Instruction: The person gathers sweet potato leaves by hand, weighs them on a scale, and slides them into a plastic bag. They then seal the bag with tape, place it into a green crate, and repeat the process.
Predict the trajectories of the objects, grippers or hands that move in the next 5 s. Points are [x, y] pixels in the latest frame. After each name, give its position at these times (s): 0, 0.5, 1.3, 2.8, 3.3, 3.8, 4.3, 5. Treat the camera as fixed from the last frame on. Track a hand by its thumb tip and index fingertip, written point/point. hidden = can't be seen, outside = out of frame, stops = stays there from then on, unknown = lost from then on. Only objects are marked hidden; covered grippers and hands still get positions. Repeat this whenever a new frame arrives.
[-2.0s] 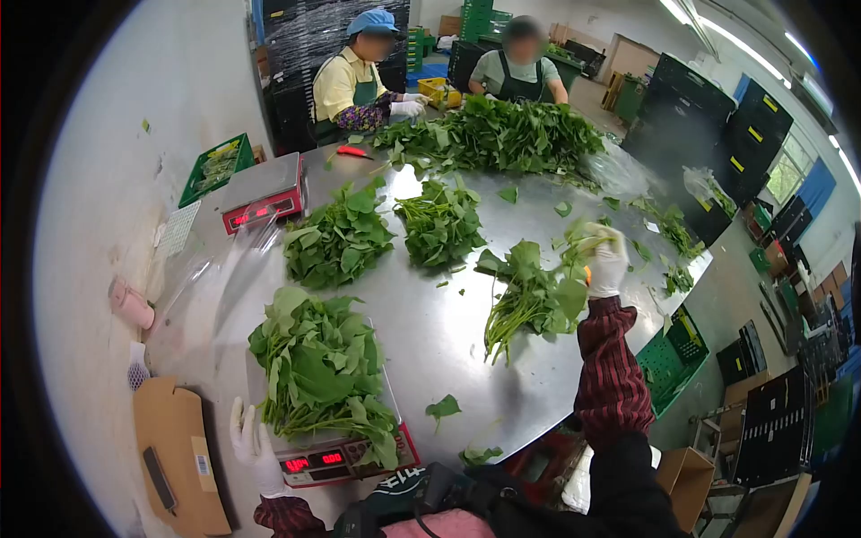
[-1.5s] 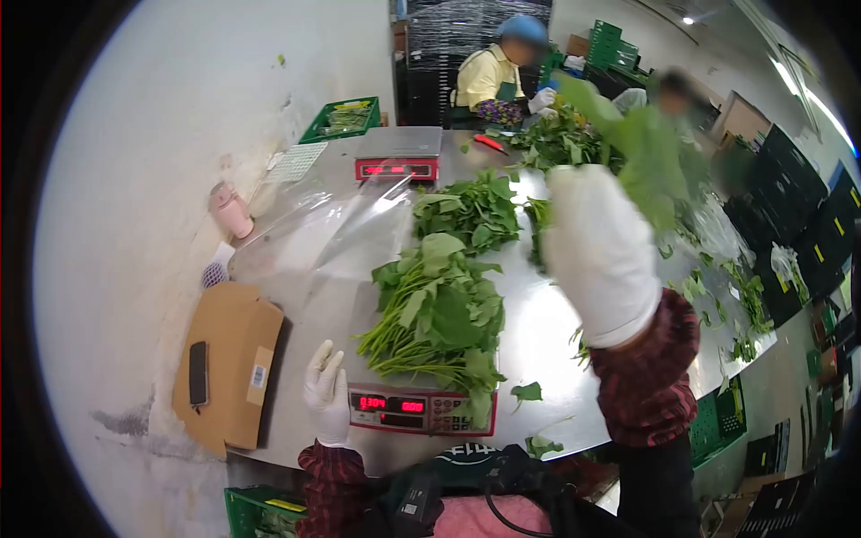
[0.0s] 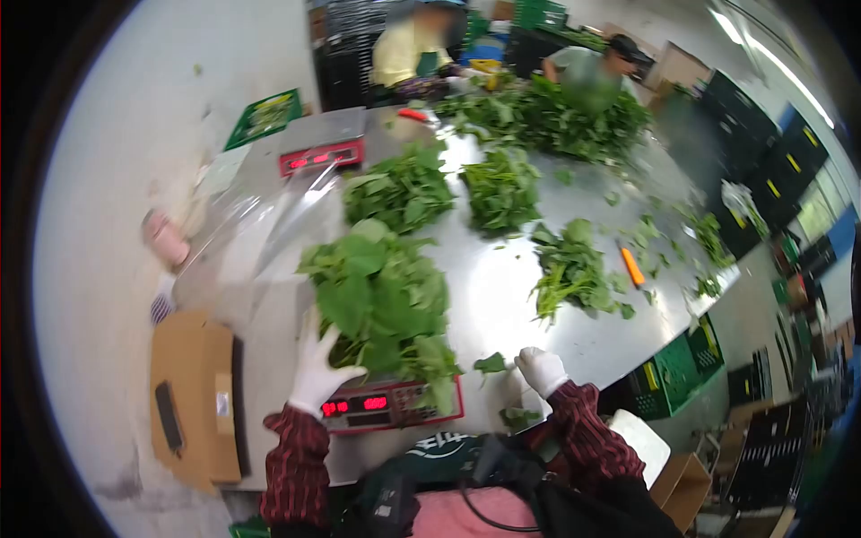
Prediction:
large bunch of sweet potato leaves: [381, 307] [381, 307] [381, 307] [375, 291] [378, 298] [393, 303] [389, 301] [437, 329]
long-stemmed sprig of sweet potato leaves: hidden [566, 272] [585, 253] hidden hidden hidden hidden hidden
left hand: [359, 374]/[338, 321] [331, 376]/[325, 344] [377, 366]/[379, 342] [382, 356]/[362, 314] [381, 347]/[366, 308] [393, 373]/[378, 327] [414, 355]/[387, 333] [405, 380]/[419, 359]
right hand: [515, 359]/[524, 360] [546, 285]/[549, 287] [554, 275]/[550, 295] [407, 331]/[419, 330] [463, 356]/[472, 343] [454, 333]/[458, 327] [456, 347]/[464, 334] [433, 257]/[421, 292]

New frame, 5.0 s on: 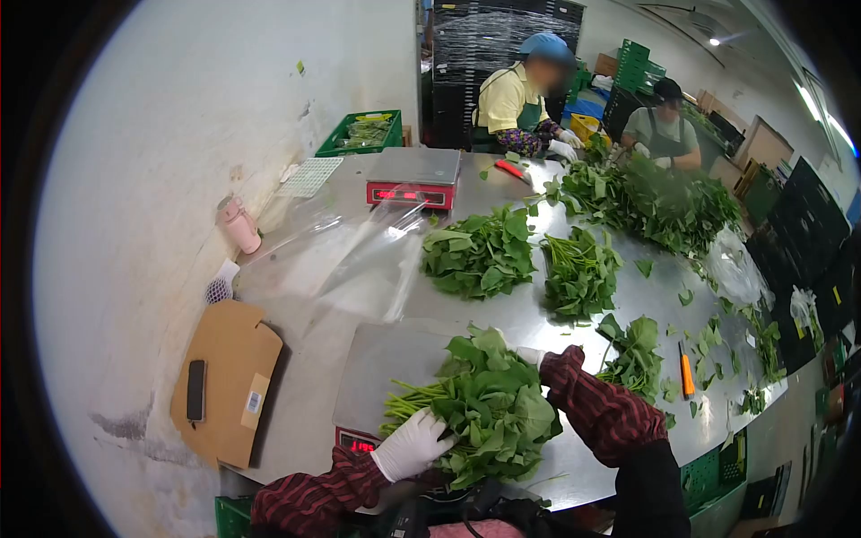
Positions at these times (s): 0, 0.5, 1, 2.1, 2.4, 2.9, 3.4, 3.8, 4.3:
large bunch of sweet potato leaves: [482, 408] [453, 426] [453, 418] [451, 395] [418, 398] [420, 404] [428, 414] [418, 426] [448, 403]
clear plastic bag: hidden hidden [298, 291] [293, 279] [224, 295] [239, 336] [234, 376] [269, 398] [379, 467]
translucent plastic sheet with white label: hidden [504, 460] [495, 456] [442, 437] [423, 436] [430, 454] [453, 463] [451, 483] [471, 462]
left hand: [436, 450]/[456, 435] [459, 439]/[466, 424] [453, 436]/[452, 420] [328, 316]/[328, 312] [297, 304]/[294, 304] [310, 341]/[308, 336] [347, 387]/[342, 381] [382, 393]/[378, 388] [440, 421]/[441, 417]
right hand: [498, 336]/[477, 365] [459, 473]/[468, 399] [460, 452]/[465, 408] [452, 424]/[446, 388] [412, 423]/[416, 378] [409, 433]/[416, 390] [415, 448]/[447, 423] [422, 466]/[445, 432] [439, 431]/[455, 386]

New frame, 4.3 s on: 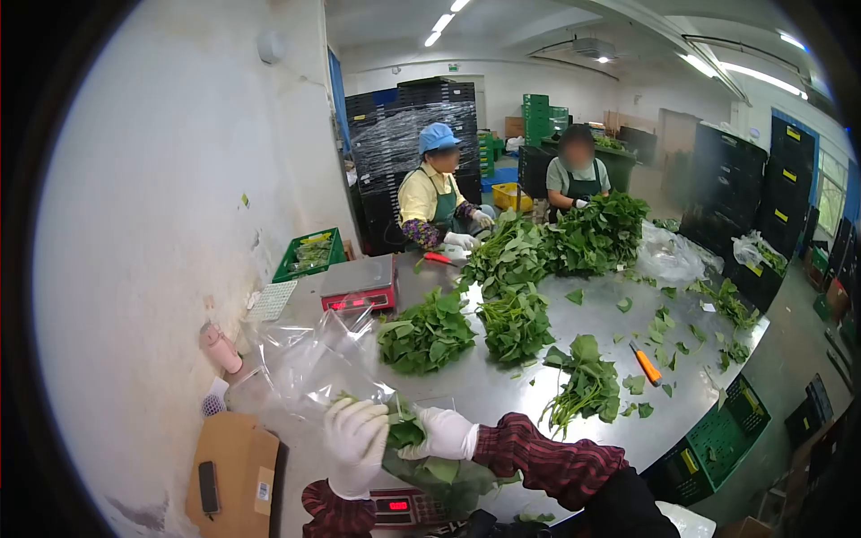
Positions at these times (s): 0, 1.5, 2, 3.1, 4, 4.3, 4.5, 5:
large bunch of sweet potato leaves: [408, 434] [394, 392] [378, 460] [250, 494] [191, 491] [208, 495] [241, 505] [263, 494]
clear plastic bag: [323, 390] [388, 362] [357, 454] [191, 512] [151, 509] [189, 511] [224, 519] [231, 517]
translucent plastic sheet with white label: [437, 475] [398, 430] [399, 475] [254, 481] [228, 471] [223, 466] [234, 462] [300, 287]
left hand: [388, 427]/[384, 420] [383, 495]/[354, 473] [373, 507]/[366, 478] outside [209, 517]/[169, 492] [213, 520]/[174, 493] [229, 520]/[193, 490] [242, 519]/[234, 516]
right hand: [402, 452]/[408, 420] [412, 412]/[407, 390] [360, 454]/[345, 415] [227, 463]/[233, 461] [192, 461]/[195, 453] [188, 445]/[186, 442] [202, 450]/[204, 446] [288, 263]/[301, 239]

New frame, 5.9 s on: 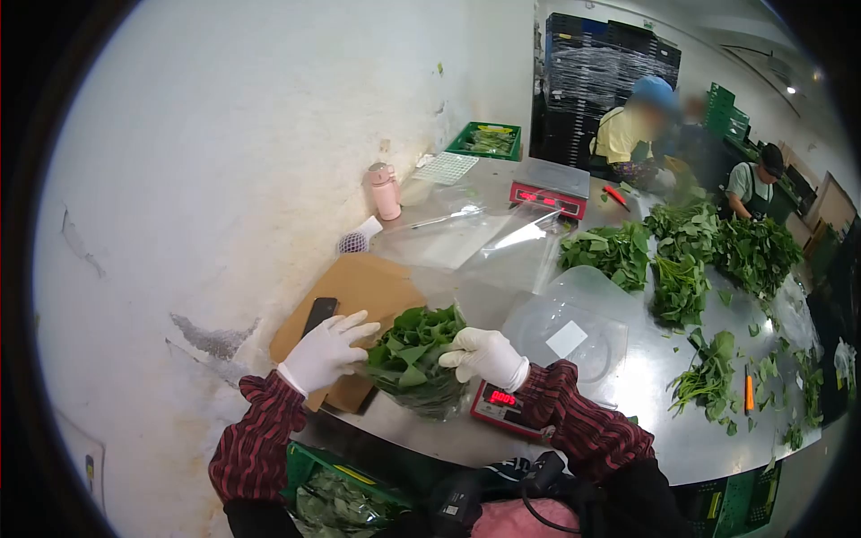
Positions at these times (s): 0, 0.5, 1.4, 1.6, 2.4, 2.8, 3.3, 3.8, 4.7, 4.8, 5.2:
large bunch of sweet potato leaves: [417, 358] [417, 385] [396, 424] [440, 405] [593, 359] [581, 344] [569, 348] [583, 353] [579, 356] [577, 355] [573, 353]
clear plastic bag: [420, 377] [419, 400] [396, 424] [441, 403] [585, 370] [574, 361] [566, 360] [577, 363] [576, 367] [573, 366] [570, 363]
left hand: [355, 368]/[361, 359] [366, 429]/[362, 427] [321, 441]/[317, 432] [343, 360]/[343, 359] [651, 353]/[658, 322] [600, 381]/[611, 355] [580, 383]/[585, 351] [591, 446]/[598, 436] outside outside [505, 416]/[526, 405]
right hand: [444, 365]/[450, 351] [452, 374]/[454, 377] [478, 382]/[483, 388] [545, 307]/[546, 320] [605, 435]/[596, 426] [596, 450]/[596, 447] [595, 419]/[593, 438] [600, 435]/[597, 447] [609, 445]/[599, 445] [624, 438]/[621, 417] [599, 433]/[605, 397]

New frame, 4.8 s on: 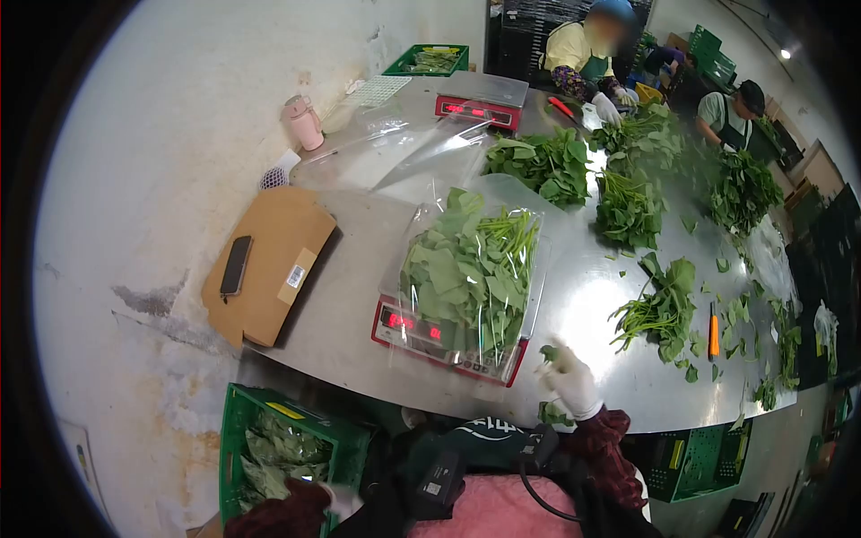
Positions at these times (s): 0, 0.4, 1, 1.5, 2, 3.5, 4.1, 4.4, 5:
large bunch of sweet potato leaves: [470, 273] [467, 271] [463, 270] [468, 267] [401, 244] [272, 529] [268, 511] [272, 476] hidden
clear plastic bag: [465, 285] [464, 282] [463, 270] [468, 267] [399, 246] [272, 529] [268, 511] [272, 476] hidden
left hand: [354, 500]/[361, 497] [388, 343]/[409, 330] [373, 303]/[376, 312] [421, 334]/[427, 304] [354, 310]/[347, 300] [304, 528]/[268, 514] [315, 518]/[284, 497] [259, 471]/[255, 471] [454, 301]/[462, 278]
right hand: [531, 377]/[531, 350] [504, 368]/[506, 324] [531, 322]/[516, 342] [535, 313]/[532, 341] [440, 182]/[416, 180] [307, 335]/[315, 357] [316, 344]/[319, 363] [328, 335]/[329, 355] [504, 372]/[487, 384]

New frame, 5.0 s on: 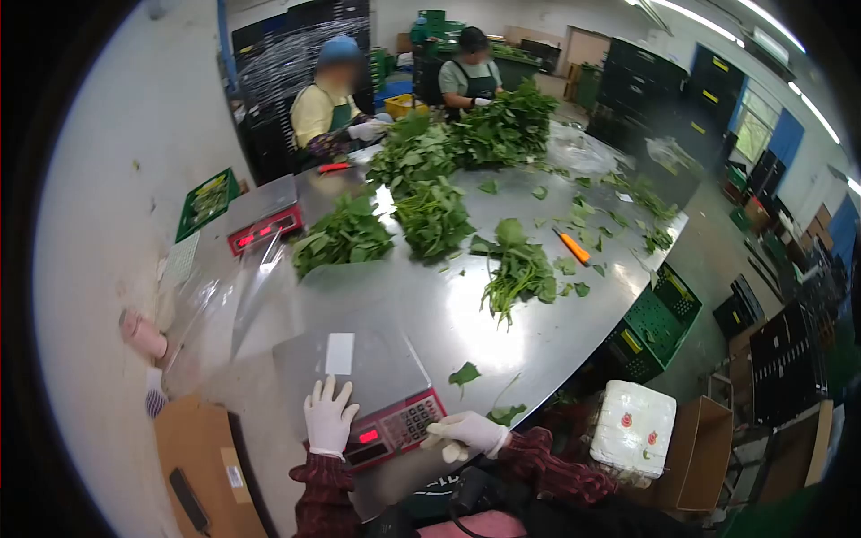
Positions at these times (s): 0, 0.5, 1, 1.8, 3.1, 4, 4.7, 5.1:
small bunch of sweet potato leaves: [515, 269] [515, 269] [517, 265] [527, 271] [520, 283] [520, 281] [487, 242] [538, 269]
left hand: [354, 406]/[344, 385] [401, 359]/[381, 347] [496, 299]/[491, 274] [506, 315]/[504, 304] [520, 321]/[523, 319] [524, 317]/[523, 310] [504, 294]/[480, 275] [525, 341]/[520, 328]
right hand: [432, 427]/[430, 444] [505, 319]/[522, 321] [505, 315]/[514, 310] [510, 299]/[507, 309] [528, 303]/[530, 313] [538, 303]/[529, 309] [592, 261]/[587, 265] [535, 282]/[529, 291]

